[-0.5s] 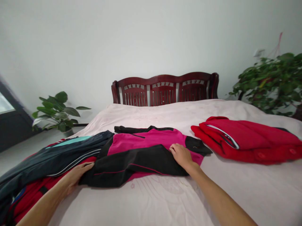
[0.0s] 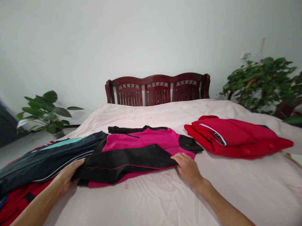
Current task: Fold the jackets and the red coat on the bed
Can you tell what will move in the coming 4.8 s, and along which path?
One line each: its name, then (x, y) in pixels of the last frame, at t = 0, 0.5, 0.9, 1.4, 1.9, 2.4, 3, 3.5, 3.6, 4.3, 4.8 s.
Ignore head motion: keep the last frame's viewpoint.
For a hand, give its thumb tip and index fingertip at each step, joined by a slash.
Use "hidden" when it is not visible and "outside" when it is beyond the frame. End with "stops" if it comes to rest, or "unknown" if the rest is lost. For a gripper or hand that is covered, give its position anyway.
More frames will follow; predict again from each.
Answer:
pink and black jacket: (141, 154) (141, 154) (142, 152) (141, 154) (140, 154) (140, 155) (143, 154) (145, 154) (145, 157) (148, 168) (148, 167)
right hand: (179, 165)/(170, 159) (182, 146)/(178, 142) (185, 146)/(181, 144) (188, 155)/(188, 145) (194, 149)/(191, 147) (199, 157)/(191, 152) (178, 163)/(172, 153) (187, 157)/(178, 157) (193, 163)/(183, 162) (147, 182)/(142, 167) (168, 170)/(166, 160)

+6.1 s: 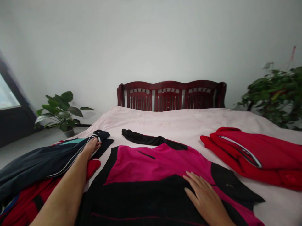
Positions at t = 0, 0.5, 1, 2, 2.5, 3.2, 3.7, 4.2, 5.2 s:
navy jacket with white stripes: (47, 161) (39, 165) stops
left hand: (101, 137)/(104, 138) (125, 152)/(123, 147) (119, 155)/(114, 150) (128, 155)/(131, 149) (135, 161)/(134, 152) (131, 188)/(131, 175) (119, 190)/(120, 180) (118, 191)/(120, 185) (117, 189)/(120, 184)
right hand: (186, 190)/(183, 176) (186, 187)/(183, 176) (178, 158)/(175, 160) (161, 152)/(159, 143) (174, 155)/(174, 147) (186, 185)/(185, 173) (202, 190)/(200, 178) (203, 189)/(201, 179) (184, 172)/(183, 178)

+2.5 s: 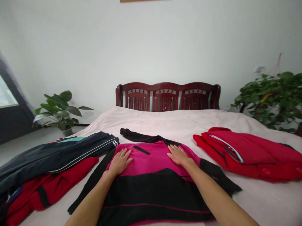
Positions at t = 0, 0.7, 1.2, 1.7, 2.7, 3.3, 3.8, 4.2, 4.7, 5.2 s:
left hand: (131, 158)/(130, 150) (126, 182)/(126, 171) (115, 183)/(116, 175) (113, 184)/(115, 179) (113, 181)/(115, 178) (102, 177)/(100, 173) (91, 180)/(84, 187) (90, 181)/(85, 189) (127, 195)/(129, 179) (113, 191)/(115, 175)
right hand: (168, 152)/(168, 146) (176, 179)/(176, 169) (190, 183)/(189, 172) (191, 182)/(190, 173) (174, 167)/(173, 172) (175, 169)/(175, 174) (175, 171)/(176, 174) (181, 171)/(183, 175) (147, 208)/(149, 183) (204, 196)/(198, 182)

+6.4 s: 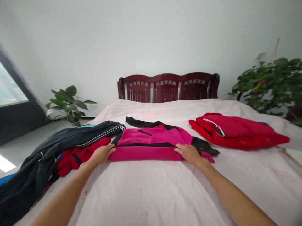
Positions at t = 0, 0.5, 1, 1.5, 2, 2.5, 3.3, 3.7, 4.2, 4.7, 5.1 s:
pink and black jacket: (156, 143) (155, 149) (156, 148) (155, 148) stops
left hand: (116, 148)/(115, 148) (102, 173)/(113, 166) (140, 156)/(142, 151) (143, 163)/(142, 150) (143, 163)/(143, 151) (143, 163)/(143, 151) (114, 152)/(111, 146) (119, 148)/(120, 144) (115, 153)/(120, 147) (142, 161)/(147, 158) (117, 151)/(116, 150)
right hand: (175, 149)/(176, 147) (203, 171)/(190, 166) (161, 152)/(155, 148) (157, 150)/(156, 147) (159, 146)/(159, 149) (164, 141)/(161, 151) (157, 158)/(155, 150) (156, 159)/(152, 150) (149, 166)/(145, 157) (153, 156)/(152, 155) (177, 142)/(174, 148)

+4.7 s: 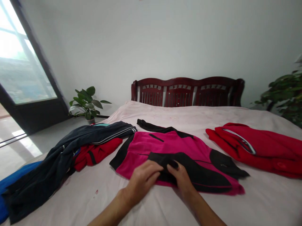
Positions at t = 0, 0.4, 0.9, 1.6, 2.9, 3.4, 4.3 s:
left hand: (155, 170)/(161, 167) (128, 153)/(127, 152) (133, 151)/(137, 149) (121, 152)/(118, 146) (148, 143)/(147, 141) (150, 145)/(148, 138) (146, 138)/(146, 136)
right hand: (167, 166)/(165, 164) (194, 153)/(190, 159) (184, 150)/(171, 150) (167, 177)/(163, 171) (191, 138)/(188, 139) (182, 131)/(182, 131) (178, 138)/(177, 137)

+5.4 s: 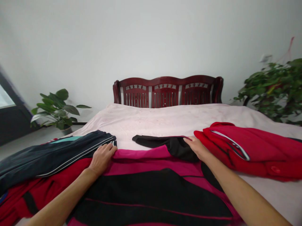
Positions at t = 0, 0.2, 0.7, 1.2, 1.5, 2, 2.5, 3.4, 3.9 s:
left hand: (113, 155)/(117, 154) (111, 162)/(118, 160) (100, 167)/(113, 159) (111, 159)/(116, 161) (131, 172)/(131, 174) (141, 142)/(146, 149) (141, 137)/(139, 135) (115, 158)/(110, 156) (109, 152)/(105, 146)
right hand: (183, 140)/(181, 143) (182, 147)/(184, 151) (175, 152)/(167, 142) (173, 163)/(163, 163) (166, 144)/(167, 141) (171, 136)/(168, 137) (175, 148)/(172, 148) (182, 147)/(181, 147) (177, 174)/(169, 173)

